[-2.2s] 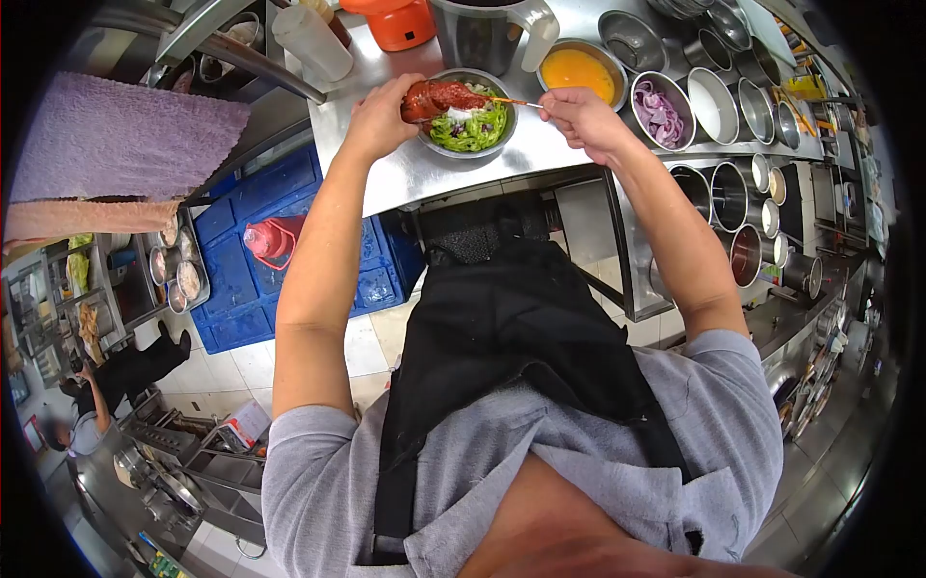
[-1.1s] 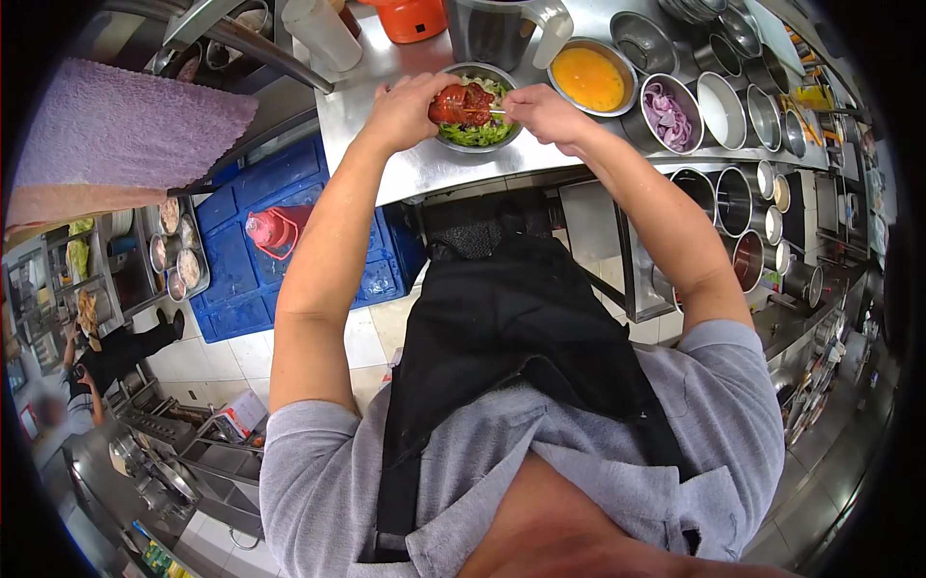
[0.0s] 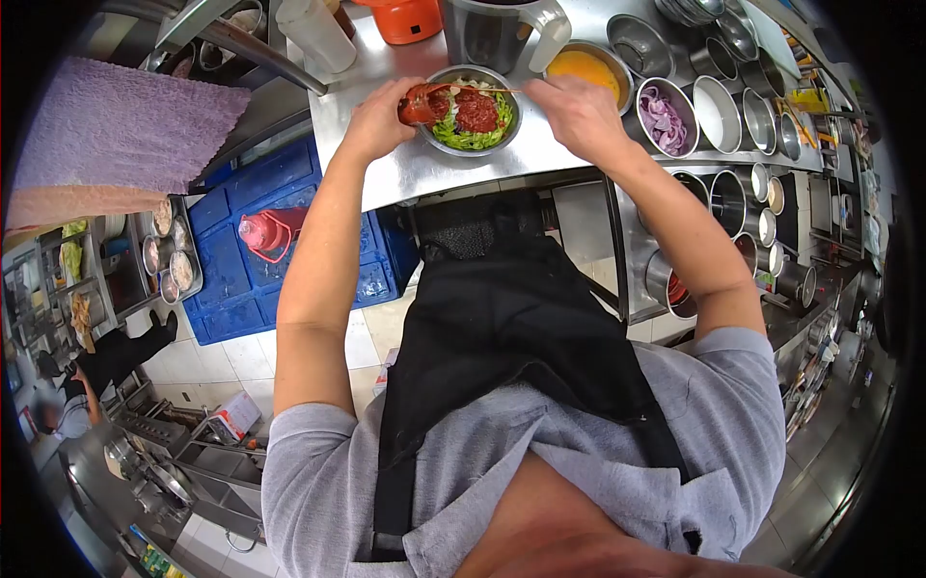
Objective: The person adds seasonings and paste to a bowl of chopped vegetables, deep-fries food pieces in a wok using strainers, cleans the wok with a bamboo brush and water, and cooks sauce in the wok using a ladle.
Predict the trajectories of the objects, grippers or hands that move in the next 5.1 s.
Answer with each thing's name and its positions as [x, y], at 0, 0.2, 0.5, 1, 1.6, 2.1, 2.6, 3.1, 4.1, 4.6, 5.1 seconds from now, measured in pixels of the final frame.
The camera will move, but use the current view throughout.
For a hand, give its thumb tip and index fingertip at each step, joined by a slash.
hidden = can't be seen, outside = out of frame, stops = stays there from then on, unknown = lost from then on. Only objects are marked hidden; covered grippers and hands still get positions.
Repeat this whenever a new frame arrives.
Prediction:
jar of red chili paste: [417, 105] [428, 100] [423, 102] [428, 99] [434, 103] [349, 115] [141, 129] hidden hidden hidden hidden
metal spoon: [489, 90] [477, 89] [503, 91] [500, 87] [463, 79] [338, 75] hidden hidden hidden hidden hidden
left hand: [412, 125]/[419, 83] [415, 119]/[433, 78] [407, 120]/[423, 81] [419, 125]/[427, 81] [448, 131]/[433, 81] [380, 134]/[345, 90] [168, 131]/[141, 109] [88, 143]/[75, 135] unknown
right hand: [545, 99]/[534, 90] [531, 93]/[505, 83] [566, 92]/[539, 81] [560, 89]/[534, 77] [487, 75]/[482, 68] [598, 112]/[573, 74] unknown

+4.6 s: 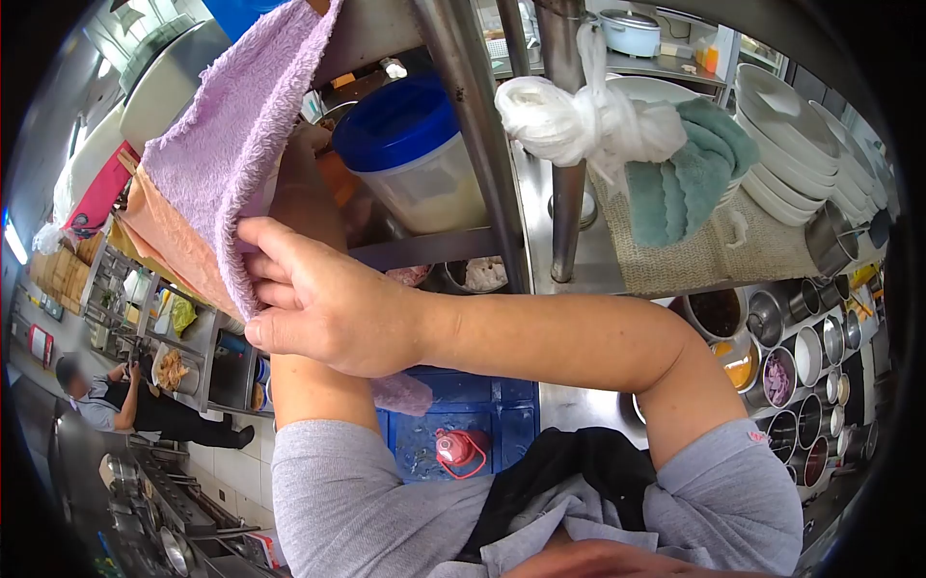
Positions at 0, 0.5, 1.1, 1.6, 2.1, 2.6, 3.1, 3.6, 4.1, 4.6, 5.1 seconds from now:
purple towel: [234, 137] [234, 139] [218, 153] hidden hidden hidden hidden hidden hidden hidden hidden
left hand: [319, 181]/[306, 177] [321, 174]/[305, 167] [295, 163]/[273, 154] [772, 511]/[783, 494] outside outside unknown
right hand: [246, 337]/[220, 231] [332, 348]/[307, 235] [764, 414]/[755, 398] outside unknown

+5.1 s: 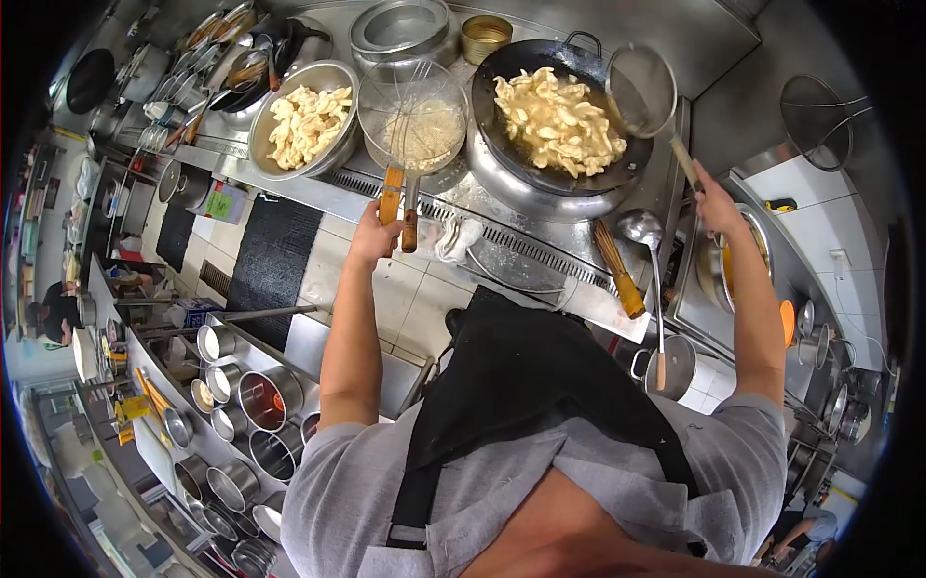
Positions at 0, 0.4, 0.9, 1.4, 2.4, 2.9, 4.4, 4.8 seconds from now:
fine mesh skimmer with metal handle: [641, 91] [587, 106] [619, 66] [600, 69] [592, 60] [586, 54] [640, 120] [569, 116]
wire spider strainer with bamboo handle: [409, 116] [405, 113] [408, 118] [414, 126] [421, 160] stops
batch of battered fried pieces: [558, 123] [535, 105] [559, 112] [554, 125] [554, 125] [554, 125] [554, 125] [539, 109]
left hand: [402, 223]/[390, 205] [391, 239]/[380, 218] [392, 231]/[382, 213] [401, 227]/[385, 200] [395, 138]/[389, 138] [383, 90]/[379, 93] [386, 166]/[378, 191] [452, 276]/[434, 263]
right hand: [701, 194]/[698, 160] [643, 193]/[635, 173] [669, 213]/[671, 171] [652, 225]/[655, 180] [640, 212]/[640, 173] [612, 235]/[632, 208] [710, 209]/[699, 183] [624, 210]/[622, 192]

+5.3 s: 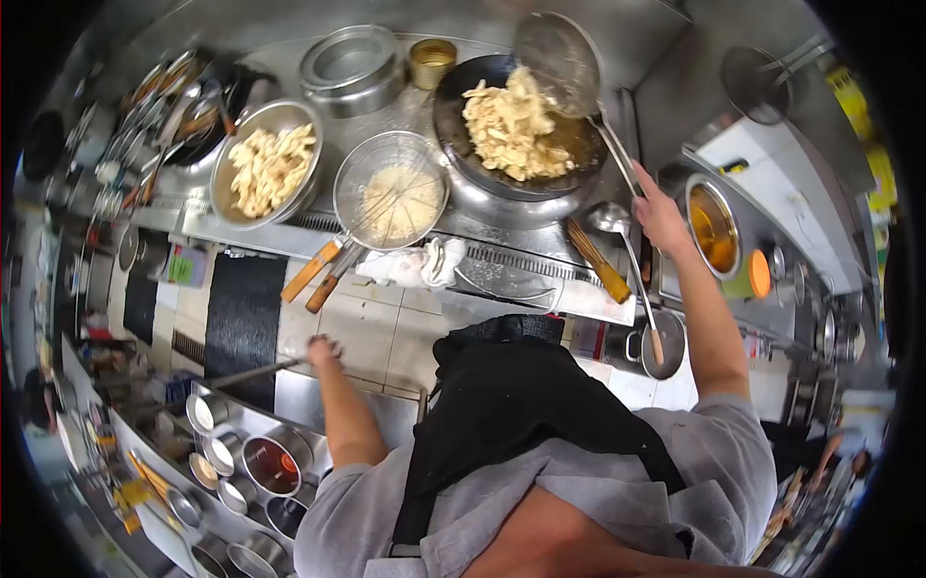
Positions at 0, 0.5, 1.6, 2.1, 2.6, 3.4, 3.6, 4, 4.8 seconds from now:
fine mesh skimmer with metal handle: [557, 65] [601, 97] [597, 123] [512, 89] [286, 107] [606, 96] [560, 136] [525, 115] [625, 90]
wire spider strainer with bamboo handle: [391, 189] [391, 189] [393, 198] [397, 196] [393, 191] [374, 172] [359, 144] [371, 85] [505, 101]
batch of battered fried pieces: [514, 127] [510, 132] [554, 117] [487, 82] [514, 128] [514, 128] [512, 125] [493, 111] [509, 94]
left hand: [324, 333]/[317, 330] [284, 276]/[275, 276] [357, 308]/[360, 307] [389, 312]/[387, 299] [394, 313]/[392, 293] [362, 323]/[354, 297] [344, 304]/[335, 276] [352, 250]/[342, 218] [508, 203]/[500, 188]
right hand: [642, 202]/[637, 162] [649, 193]/[646, 164] [627, 241]/[628, 217] [560, 209]/[558, 183] [379, 186]/[373, 154] [647, 191]/[648, 159] [624, 213]/[615, 196] [567, 198]/[561, 184] [642, 200]/[646, 178]

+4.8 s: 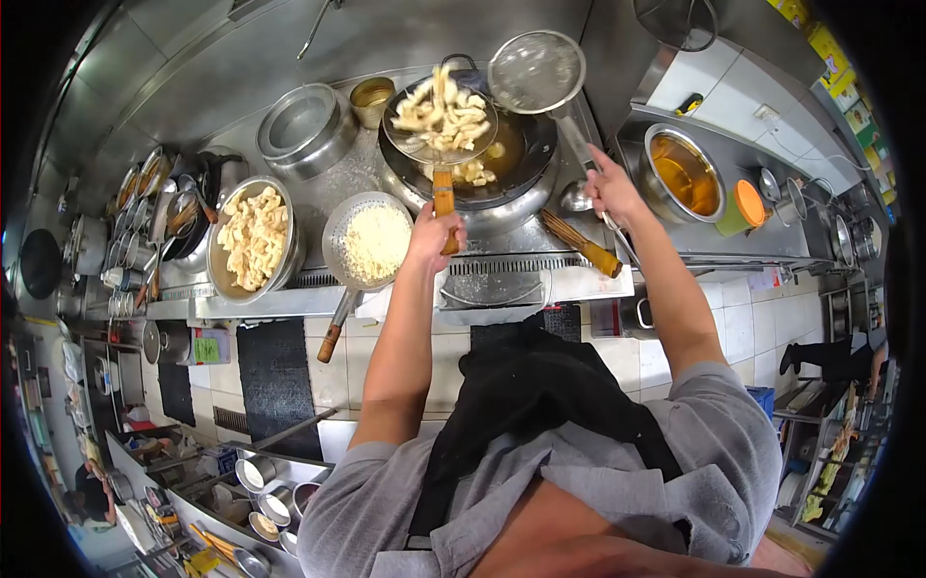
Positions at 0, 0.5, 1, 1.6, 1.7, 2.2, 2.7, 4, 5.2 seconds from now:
fine mesh skimmer with metal handle: [537, 72] [522, 81] [493, 152] [460, 105] [453, 86] [518, 63] [477, 147] [378, 142] [352, 203]
wire spider strainer with bamboo handle: [441, 120] [370, 117] [313, 190] [337, 184] [346, 174] [418, 130] [337, 166] [358, 235] [339, 199]
batch of battered fried pieces: [441, 113] [372, 110] [317, 184] [336, 179] [350, 170] [420, 124] [339, 158] [358, 232] [342, 192]
left hand: [457, 219]/[448, 207] [413, 236]/[399, 218] [361, 317]/[348, 298] [380, 297]/[365, 281] [390, 286]/[377, 270] [445, 227]/[436, 215] [375, 295]/[363, 275] [390, 340]/[384, 328] [368, 309]/[367, 302]
right hand: [589, 173]/[589, 150] [586, 177]/[584, 150] [577, 192]/[560, 181] [542, 181]/[534, 161] [547, 173]/[537, 150] [577, 153]/[575, 127] [553, 210]/[541, 189] [466, 241]/[458, 206] [419, 288]/[417, 265]

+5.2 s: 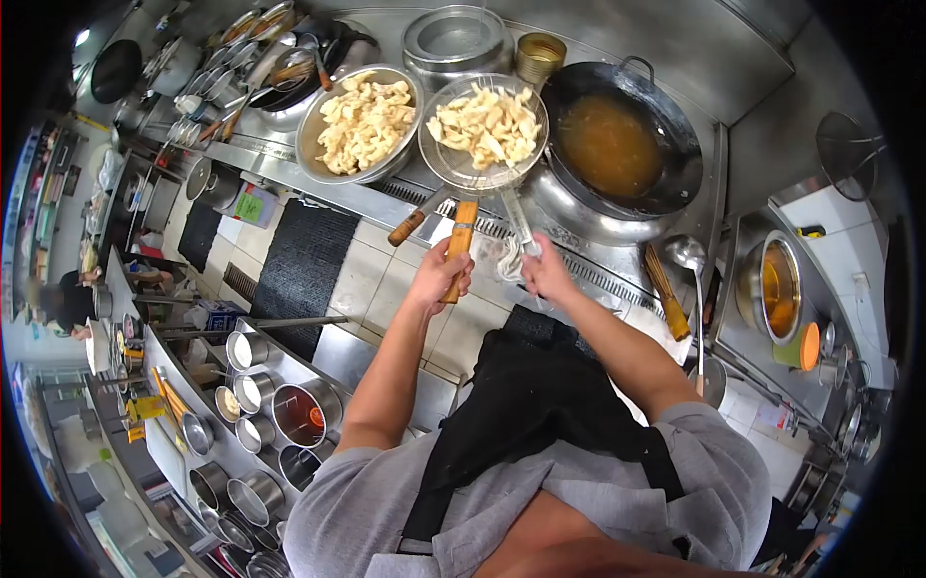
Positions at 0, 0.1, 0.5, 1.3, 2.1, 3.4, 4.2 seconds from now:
steel colander bowl of fried pieces: [360, 124] [360, 124] [360, 124] [316, 150] [278, 57] [270, 91] [303, 33]
left hand: [470, 255]/[469, 247] [473, 253]/[471, 246] [449, 248]/[431, 238] [264, 177]/[265, 177] [265, 87]/[265, 92] [251, 125]/[257, 128] [291, 48]/[280, 63]
right hand: [521, 258]/[527, 234] [501, 265]/[510, 242] [511, 283]/[506, 255] [366, 138]/[374, 135] [417, 196]/[423, 192] [599, 381]/[598, 385] [552, 344]/[552, 350]

